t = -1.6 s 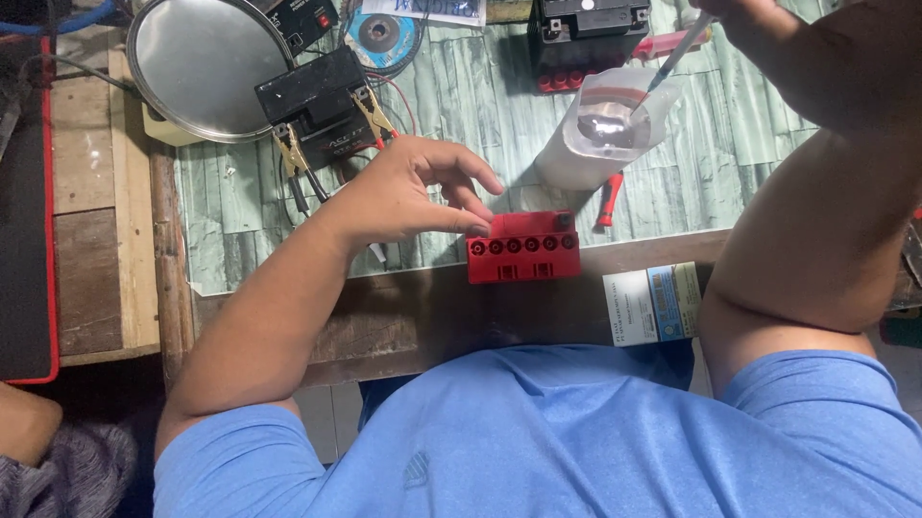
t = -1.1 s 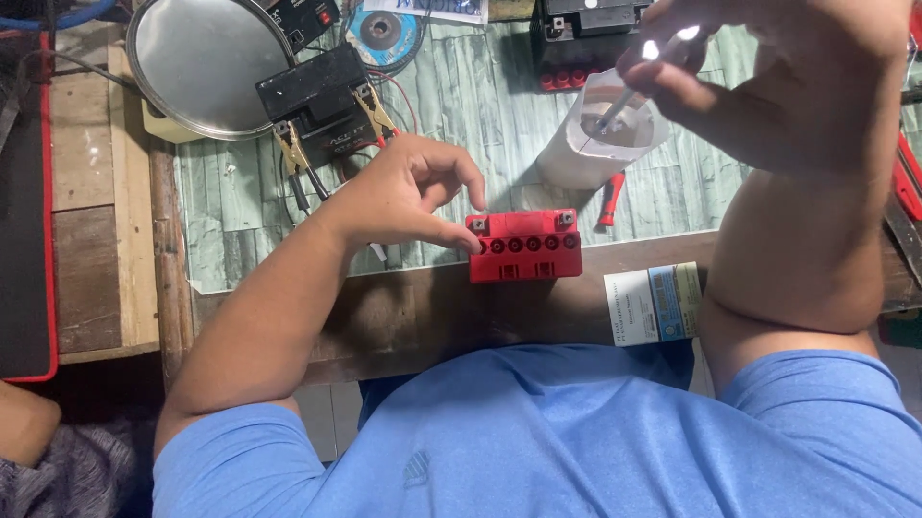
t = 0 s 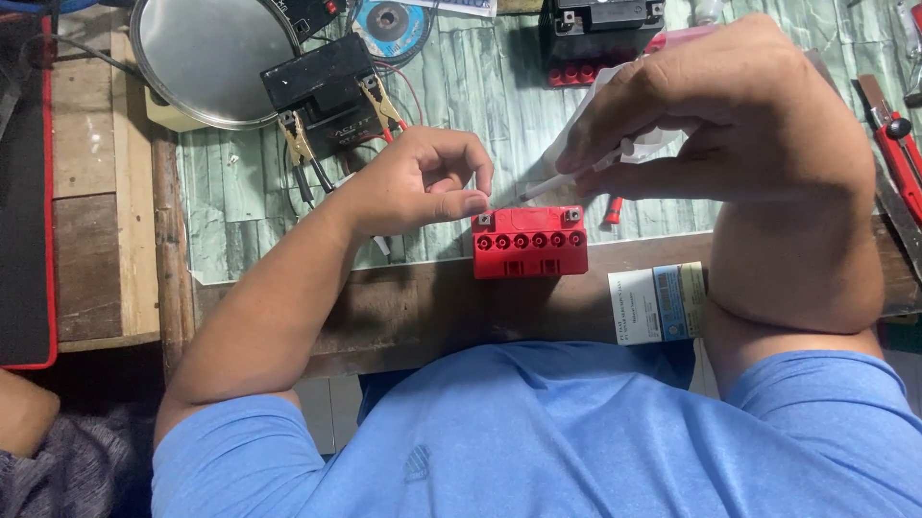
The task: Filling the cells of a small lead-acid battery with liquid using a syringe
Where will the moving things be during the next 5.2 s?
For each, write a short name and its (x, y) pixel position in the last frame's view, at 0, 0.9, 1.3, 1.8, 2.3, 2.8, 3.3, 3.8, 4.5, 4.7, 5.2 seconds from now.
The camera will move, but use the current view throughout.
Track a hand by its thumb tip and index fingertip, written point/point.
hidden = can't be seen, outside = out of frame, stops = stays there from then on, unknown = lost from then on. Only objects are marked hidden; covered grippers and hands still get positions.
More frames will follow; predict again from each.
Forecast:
small clear plastic syringe: (569, 176) (529, 202) (505, 214) (499, 226) (493, 234) (495, 234) (492, 238) (492, 235) (496, 225) stops
left hand: (490, 202)/(484, 198) (493, 220)/(496, 205) (493, 223)/(490, 202) (490, 223)/(494, 202) (491, 244)/(496, 223) (496, 250)/(489, 236) (485, 250)/(478, 236) (482, 249)/(485, 238) (486, 243)/(492, 236) stops
right hand: (575, 187)/(587, 155) (540, 196)/(543, 173) (520, 217)/(516, 197) (505, 239)/(494, 222) (496, 237)/(491, 229) (499, 239)/(490, 227) (502, 246)/(490, 232) (496, 246)/(491, 235) (507, 207)/(525, 194) (510, 205)/(529, 195) (508, 216)/(528, 198)

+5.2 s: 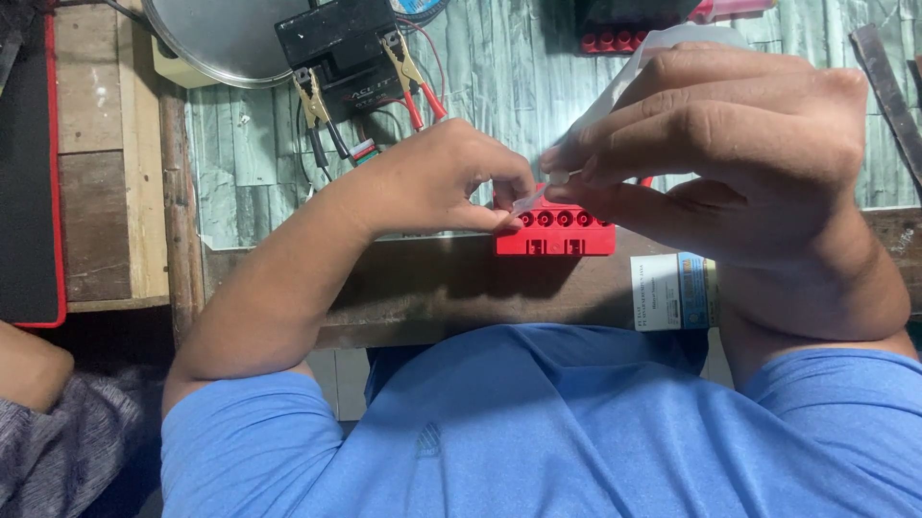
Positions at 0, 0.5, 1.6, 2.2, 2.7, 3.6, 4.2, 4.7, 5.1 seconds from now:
right hand: (552, 191)/(575, 173) (544, 195)/(571, 170) (552, 188)/(572, 173) (551, 199)/(574, 175) (554, 189)/(577, 174) (551, 193)/(573, 167) (542, 211)/(558, 151) (530, 206)/(528, 161) (537, 209)/(549, 169)

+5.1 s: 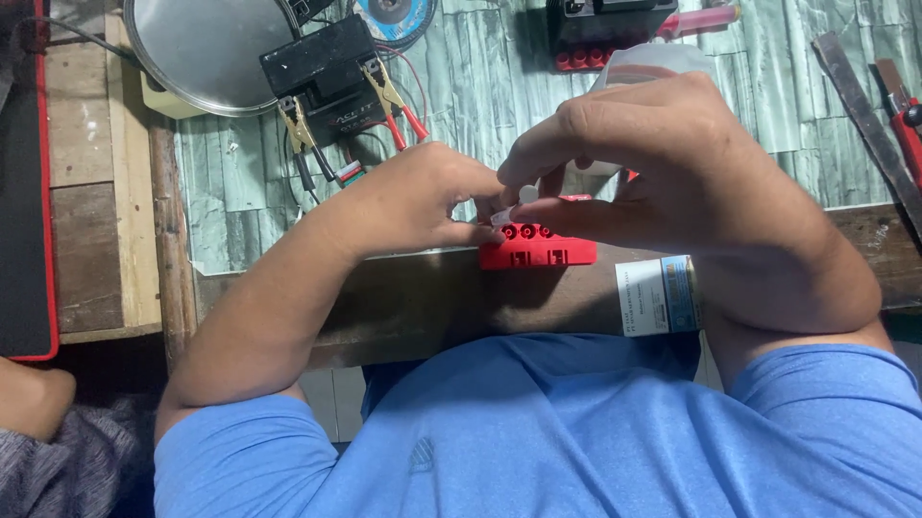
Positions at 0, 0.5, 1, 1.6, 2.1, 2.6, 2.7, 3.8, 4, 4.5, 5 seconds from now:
right hand: (508, 223)/(518, 185) (549, 233)/(530, 167) (578, 259)/(575, 230) (572, 234)/(605, 235) (559, 231)/(556, 204) (555, 220)/(551, 201) (563, 216)/(559, 201) (543, 223)/(520, 179) (534, 247)/(484, 170) (552, 203)/(456, 210) (517, 209)/(462, 188)

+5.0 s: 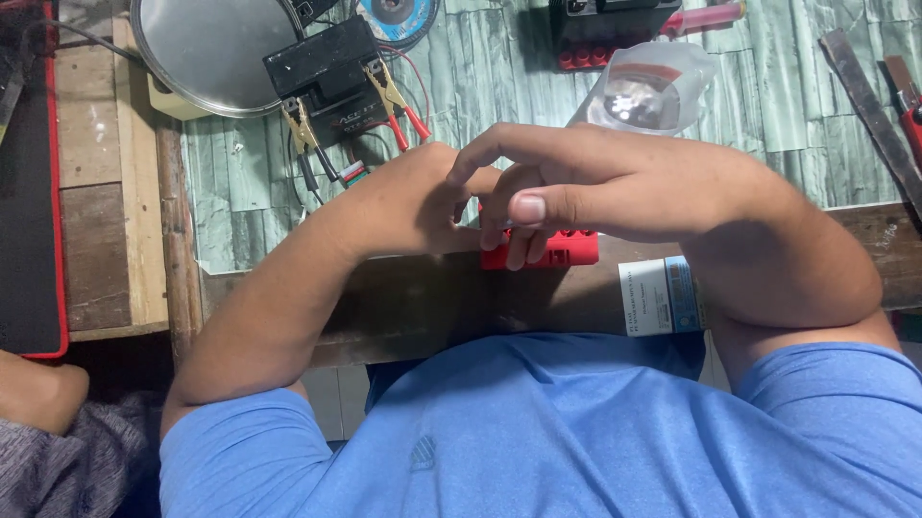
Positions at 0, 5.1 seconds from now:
left hand: (489, 236)/(497, 227) (486, 169)/(504, 197)

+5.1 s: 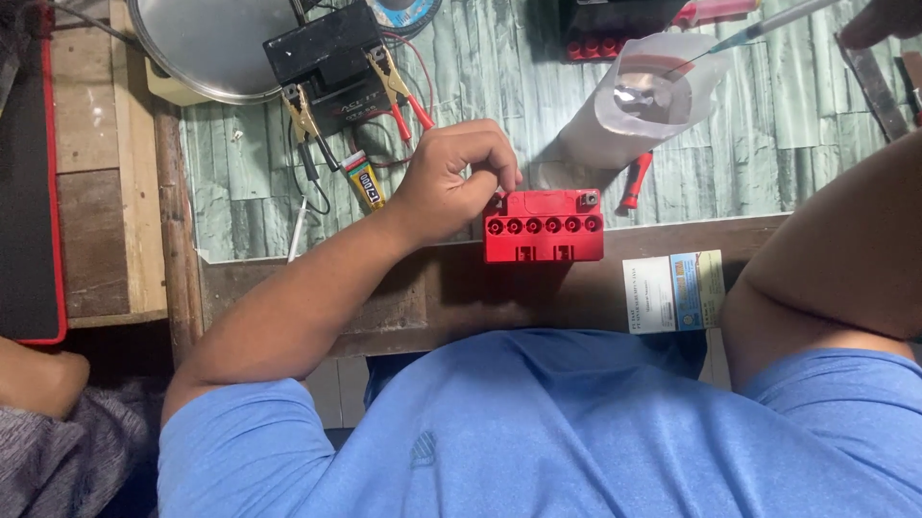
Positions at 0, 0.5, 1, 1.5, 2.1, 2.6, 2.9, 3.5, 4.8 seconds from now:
left hand: (493, 162)/(512, 191) (480, 164)/(499, 183) (480, 169)/(502, 188) (479, 193)/(515, 195) (490, 243)/(510, 213) (501, 229)/(501, 206) (504, 224)/(511, 207) (505, 231)/(515, 221) (493, 233)/(490, 222)

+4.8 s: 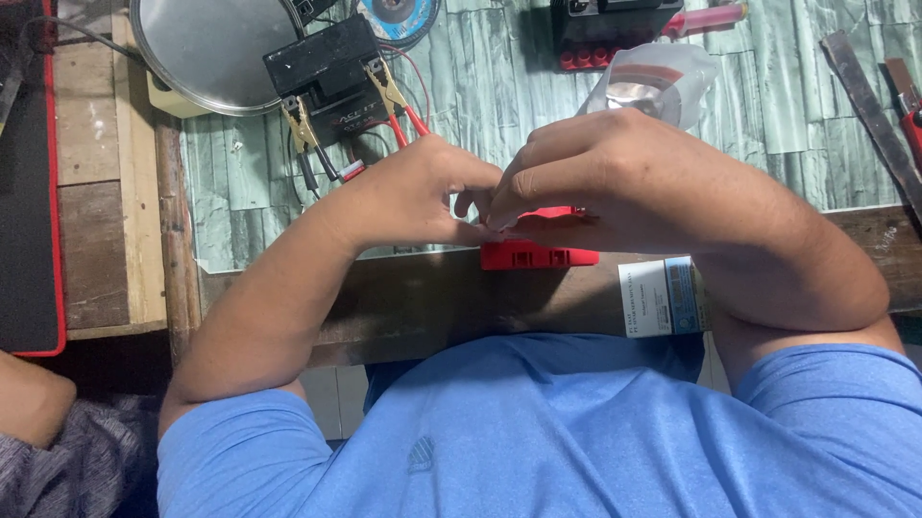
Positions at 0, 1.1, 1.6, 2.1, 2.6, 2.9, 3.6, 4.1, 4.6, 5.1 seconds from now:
right hand: (505, 238)/(493, 224) (515, 213)/(525, 191) (521, 208)/(531, 187) (520, 200)/(535, 178) (518, 205)/(534, 182) (518, 205)/(537, 181) (519, 207)/(536, 186) (519, 203)/(536, 183) (517, 206)/(538, 190) (514, 201)/(541, 182)

